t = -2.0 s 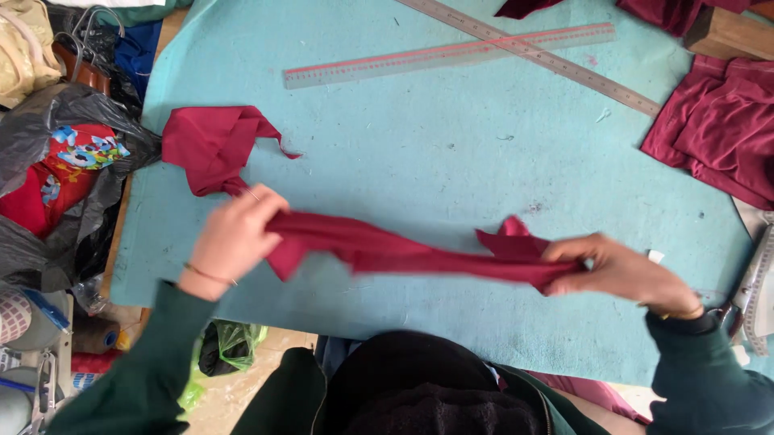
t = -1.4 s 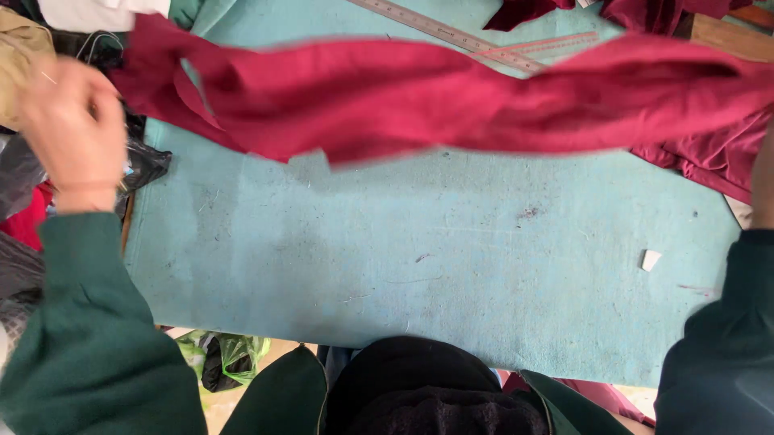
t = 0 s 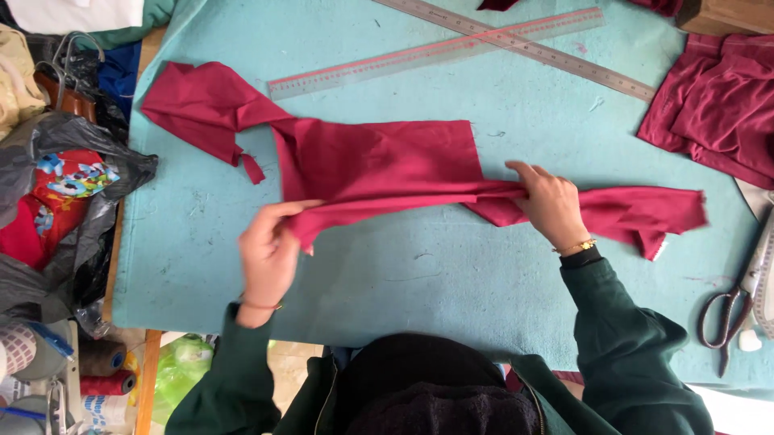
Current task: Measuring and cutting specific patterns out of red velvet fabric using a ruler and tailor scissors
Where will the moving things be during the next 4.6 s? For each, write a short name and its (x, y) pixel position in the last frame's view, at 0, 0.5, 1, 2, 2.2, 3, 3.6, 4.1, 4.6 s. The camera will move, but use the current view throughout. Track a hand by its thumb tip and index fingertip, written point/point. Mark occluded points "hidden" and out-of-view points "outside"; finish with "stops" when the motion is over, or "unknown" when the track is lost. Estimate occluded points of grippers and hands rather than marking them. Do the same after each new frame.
red fabric piece: (393, 167) (399, 99) (469, 103) (434, 227) (438, 228) (430, 225) (504, 219) (489, 231) (460, 176)
left hand: (298, 222)/(303, 209) (155, 44)/(160, 36) (287, 208)/(288, 198) (333, 321)/(340, 318) (328, 306)/(331, 297) (342, 155)/(336, 153) (208, 252)/(214, 232) (219, 194)/(184, 208) (221, 113)/(203, 93)

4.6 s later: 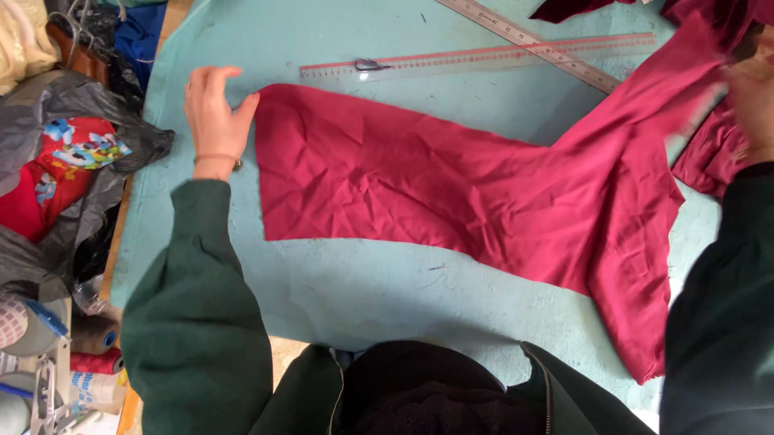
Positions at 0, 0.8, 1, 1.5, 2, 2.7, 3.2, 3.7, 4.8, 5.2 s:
red fabric piece: (496, 193) (493, 202) (493, 198) (492, 201) (486, 203) (477, 197) (473, 243) (474, 249) (495, 257) (515, 263)
left hand: (254, 96)/(238, 74) (254, 217)/(247, 222) (250, 220)/(241, 224) (260, 226)/(238, 214) (255, 224)/(239, 218) (252, 226)/(236, 223) (240, 267)/(221, 267) (238, 281)/(224, 274) (359, 252)/(349, 238) (385, 254)/(378, 237)
right hand: (718, 65)/(745, 88) (571, 299)/(587, 293) (583, 290)/(590, 295) (599, 312)/(610, 299) (659, 331)/(655, 310) (641, 301)/(641, 308) (634, 335)/(643, 340) (623, 350)/(633, 346) (685, 300)/(695, 297) outside

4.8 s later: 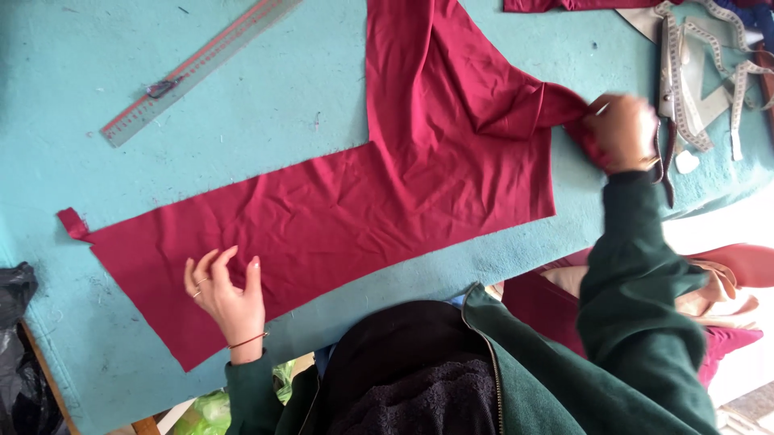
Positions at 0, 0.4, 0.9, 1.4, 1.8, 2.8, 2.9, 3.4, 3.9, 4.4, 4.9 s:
red fabric piece: (393, 187) (391, 184) (397, 176) (417, 176) (458, 133) (443, 124) (442, 124) (441, 126) (419, 166) (398, 170) (385, 180)
left hand: (253, 259)/(234, 253) (279, 247)/(262, 236) (314, 203)/(305, 191) (499, 96)/(511, 70) (509, 21)/(498, 13) outside outside (408, 76)/(400, 45) (211, 317)/(178, 324) (196, 342)/(184, 354) (207, 290)/(202, 292)
right hand: (584, 119)/(591, 111) (737, 16)/(721, 21) (616, 165)/(612, 151) (534, 114)/(542, 101) (613, 26)/(618, 10) unknown

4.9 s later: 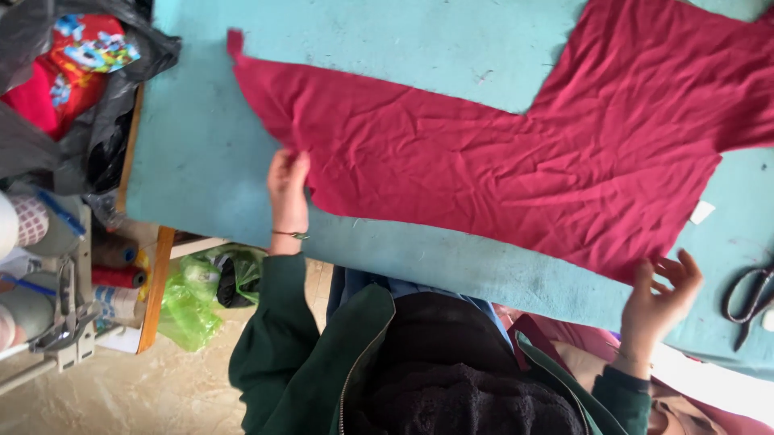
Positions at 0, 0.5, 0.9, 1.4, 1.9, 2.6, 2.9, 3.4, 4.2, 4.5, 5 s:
red fabric piece: (538, 157) (604, 142) (593, 155) (587, 166) (584, 166) (586, 163) (589, 162) (578, 166) (588, 160) (586, 167) (587, 170)
left hand: (310, 158)/(304, 157) (543, 243)/(539, 225) (472, 229)/(468, 220) (442, 213)/(441, 201) (437, 209)/(434, 189) (438, 207)/(435, 185) (440, 210)/(441, 189) (440, 176)/(424, 171) (448, 189)/(457, 170) (424, 190)/(437, 172) (417, 189)/(431, 174)
right hand: (647, 267)/(677, 254) (612, 259)/(639, 250) (589, 244)/(602, 240) (564, 261)/(576, 264) (560, 260)/(566, 268) (603, 169)/(613, 172) (620, 174)/(631, 178) (615, 172)/(627, 174) (637, 211)/(657, 200) (646, 279)/(667, 275) (636, 285)/(655, 283)

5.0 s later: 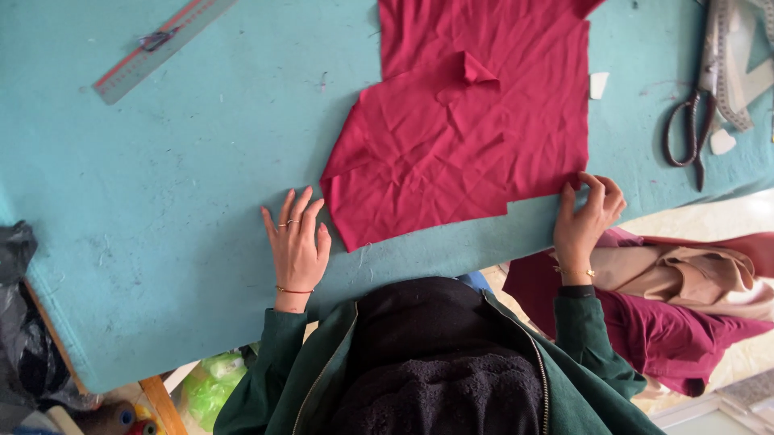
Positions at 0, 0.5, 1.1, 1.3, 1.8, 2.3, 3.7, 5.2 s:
clear plastic ruler with red stripe: (175, 40) (175, 40) (175, 40) (175, 40) (175, 40) (175, 40) (175, 40) outside
left hand: (321, 222)/(324, 202) (375, 205)/(370, 174) (361, 212)/(356, 194) (329, 216)/(316, 202) (347, 213)/(333, 197) (345, 210)/(337, 193) (318, 192)/(311, 181) (194, 53)/(168, 55)
right hand: (568, 186)/(582, 177) (553, 175)/(564, 163) (531, 170)/(539, 156) (533, 172)/(542, 160) (527, 176)/(541, 161) (530, 176)/(543, 162) (582, 115)/(593, 99) (590, 95)/(607, 95)

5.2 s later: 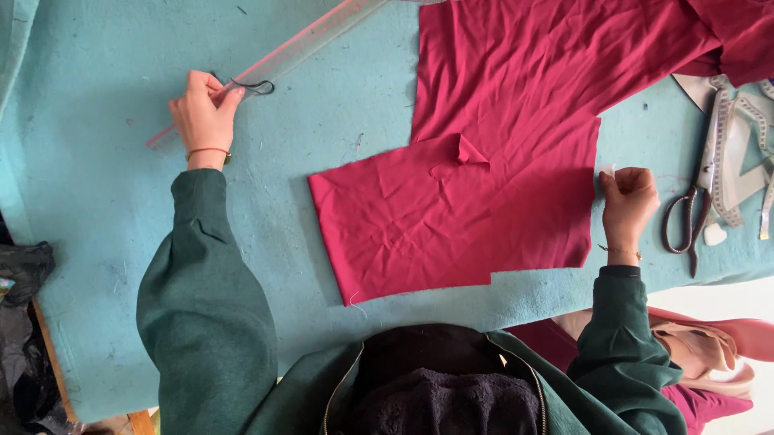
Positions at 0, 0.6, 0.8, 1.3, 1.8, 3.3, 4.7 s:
clear plastic ruler with red stripe: (290, 54) (392, 278) (390, 287) (390, 286) (391, 288) (398, 278) (385, 279)
white tailor's chalk: (611, 173) (640, 245) (623, 249) (600, 261) (572, 273) hidden (517, 209)
left hand: (241, 93)/(218, 92) (303, 282)/(281, 285) (314, 287)/(290, 293) (315, 283)/(290, 294) (314, 285)/(291, 289) (368, 266)/(408, 269) (314, 297)/(290, 292)
right hand: (604, 174)/(619, 177) (650, 244)/(642, 248) (634, 247)/(626, 254) (610, 257)/(603, 263) (577, 270)/(573, 271) (554, 270)/(547, 268) (527, 201)/(528, 205)

